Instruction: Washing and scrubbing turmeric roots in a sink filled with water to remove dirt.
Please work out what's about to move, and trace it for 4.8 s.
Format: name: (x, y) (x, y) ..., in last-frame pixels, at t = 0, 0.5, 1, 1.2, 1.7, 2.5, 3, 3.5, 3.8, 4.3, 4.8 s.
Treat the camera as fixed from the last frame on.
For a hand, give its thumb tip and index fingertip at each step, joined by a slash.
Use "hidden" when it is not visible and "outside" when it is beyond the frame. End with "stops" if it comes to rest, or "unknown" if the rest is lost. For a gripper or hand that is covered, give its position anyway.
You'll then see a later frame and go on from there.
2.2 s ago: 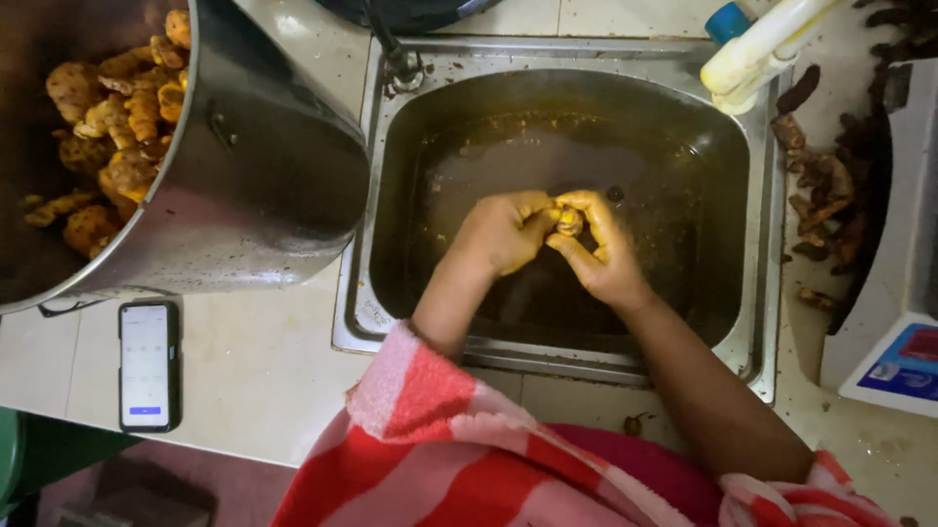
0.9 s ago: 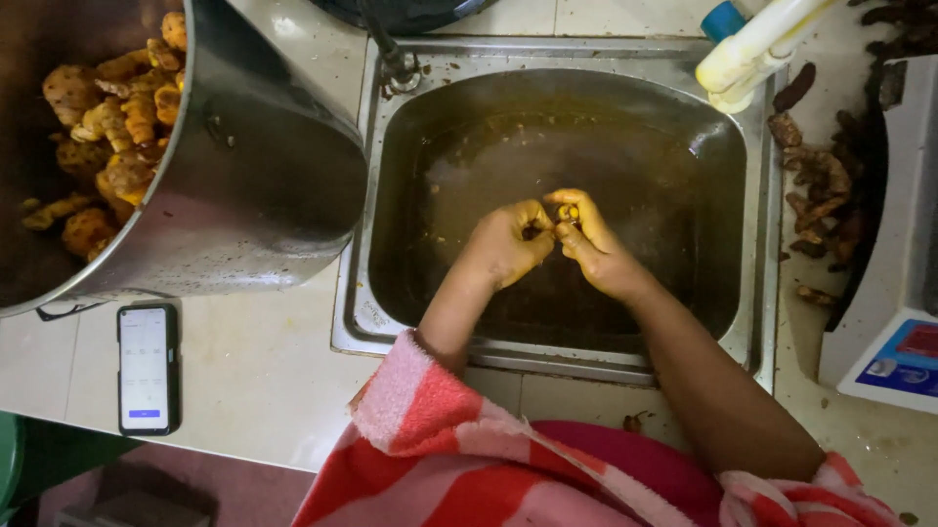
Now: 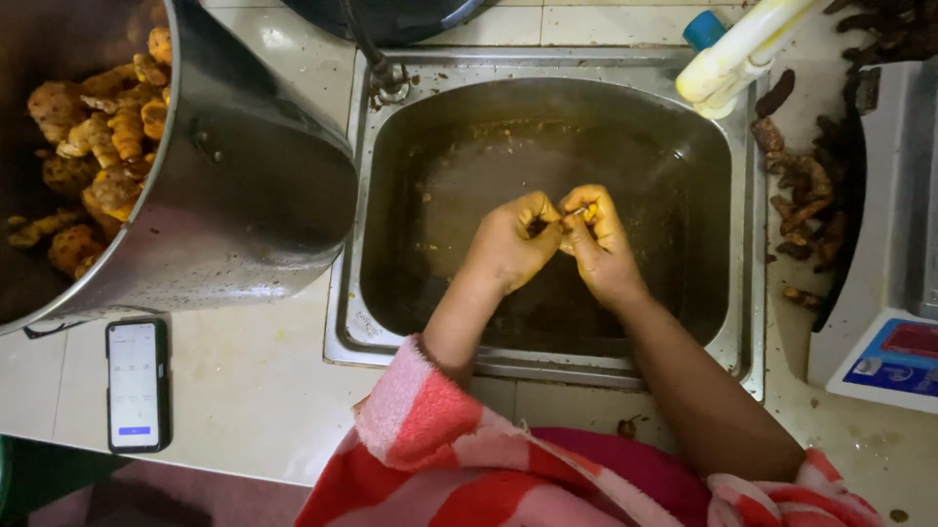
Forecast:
knobby turmeric root: (583, 217) (582, 220) (583, 224) (586, 226) (565, 247) (570, 227) (589, 222) (583, 223) (574, 221) (584, 213) (577, 218)
left hand: (557, 227)/(557, 227) (561, 228)/(563, 227) (561, 232)/(564, 230) (555, 230)/(561, 227) (497, 243)/(495, 250) (557, 229)/(561, 228) (565, 225)/(577, 217) (556, 229)/(561, 217) (546, 227)/(554, 217) (557, 233)/(568, 226) (559, 229)/(568, 234)
right hand: (570, 214)/(570, 205) (569, 217)/(567, 213) (571, 224)/(565, 206) (567, 224)/(562, 208) (560, 259)/(568, 244) (565, 235)/(565, 201) (573, 217)/(589, 209) (562, 223)/(570, 210) (555, 231)/(564, 202) (564, 228)/(581, 197) (565, 226)/(568, 207)

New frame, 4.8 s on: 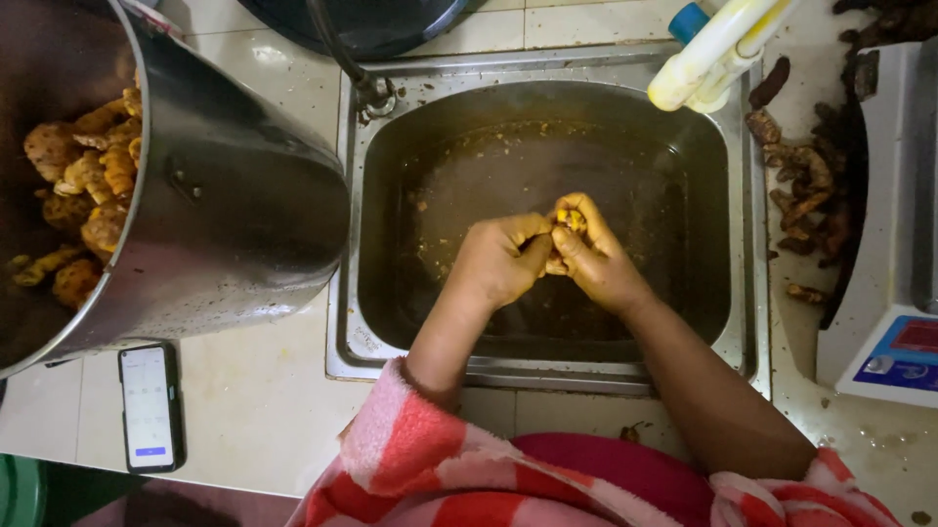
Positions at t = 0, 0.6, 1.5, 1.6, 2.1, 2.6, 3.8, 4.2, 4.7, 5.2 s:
knobby turmeric root: (569, 224) (576, 215) (571, 221) (567, 223) (564, 227) (555, 229) (548, 256) (551, 274) (564, 271) (564, 267)
left hand: (550, 236)/(560, 240) (557, 238)/(561, 234) (547, 237)/(553, 245) (546, 234)/(554, 247) (543, 228)/(547, 236) (537, 221)/(545, 235) (388, 302)/(378, 295) (400, 337)/(386, 315) (348, 359)/(331, 335) (150, 510)/(134, 473)
right hand: (557, 232)/(559, 213) (562, 237)/(570, 190) (562, 224)/(559, 207) (562, 225)/(557, 210) (553, 231)/(556, 214) (546, 234)/(552, 219) (536, 255)/(535, 250) (558, 232)/(523, 262) (549, 286)/(558, 263) (548, 276)/(557, 262)

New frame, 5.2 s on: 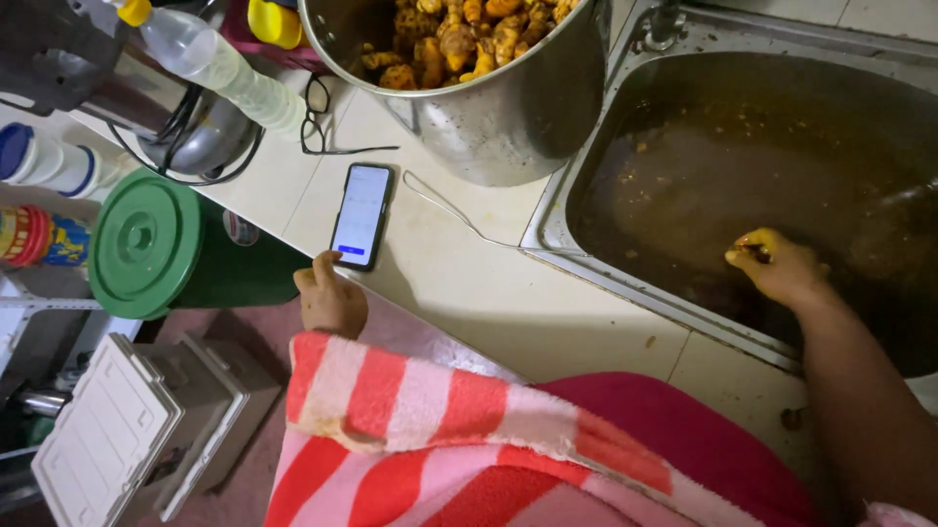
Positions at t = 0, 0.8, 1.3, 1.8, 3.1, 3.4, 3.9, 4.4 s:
knobby turmeric root: (749, 253) (750, 257) (752, 257) (753, 255) (759, 252) (767, 225) (825, 230) (786, 229)
left hand: (335, 290)/(336, 257) (339, 286)/(335, 248) (339, 250)/(357, 199) (347, 224)/(376, 178) (457, 241)/(471, 227) (762, 316)/(784, 302) (837, 258)/(844, 234) (782, 215)/(788, 220)
right hand: (729, 255)/(740, 248) (732, 260)/(741, 253) (734, 261)/(743, 253) (733, 258)/(741, 253) (739, 253)/(749, 248) (760, 216)/(767, 217) (728, 196)/(735, 197) (734, 213)/(735, 219)

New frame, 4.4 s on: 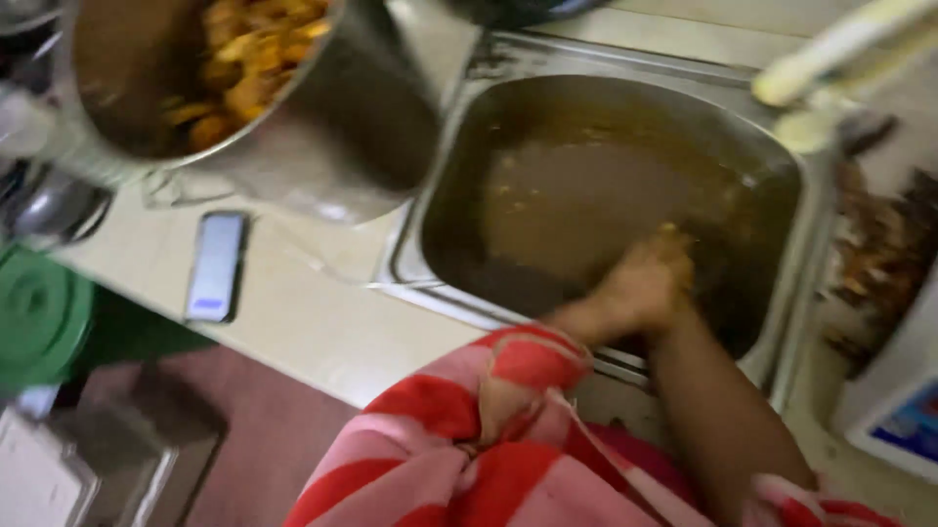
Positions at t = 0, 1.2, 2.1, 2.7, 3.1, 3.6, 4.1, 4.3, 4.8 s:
knobby turmeric root: (668, 236) (659, 221) (606, 213) (623, 213) (609, 220) (610, 214) (616, 220) (620, 224) (610, 228)
left hand: (660, 223)/(662, 229) (593, 188)/(574, 189) (597, 202)/(599, 202) (614, 208)/(616, 193) (603, 211)/(593, 211) (611, 210)/(600, 201) (597, 207)/(592, 201) (571, 222)/(564, 206) (610, 222)/(601, 214)
right hand: (622, 223)/(624, 228) (685, 207)/(659, 209) (609, 220)/(616, 201) (644, 199)/(632, 227) (625, 207)/(614, 219) (615, 217)/(613, 197) (605, 230)/(613, 199) (607, 231)/(617, 208) (598, 233)/(611, 205)

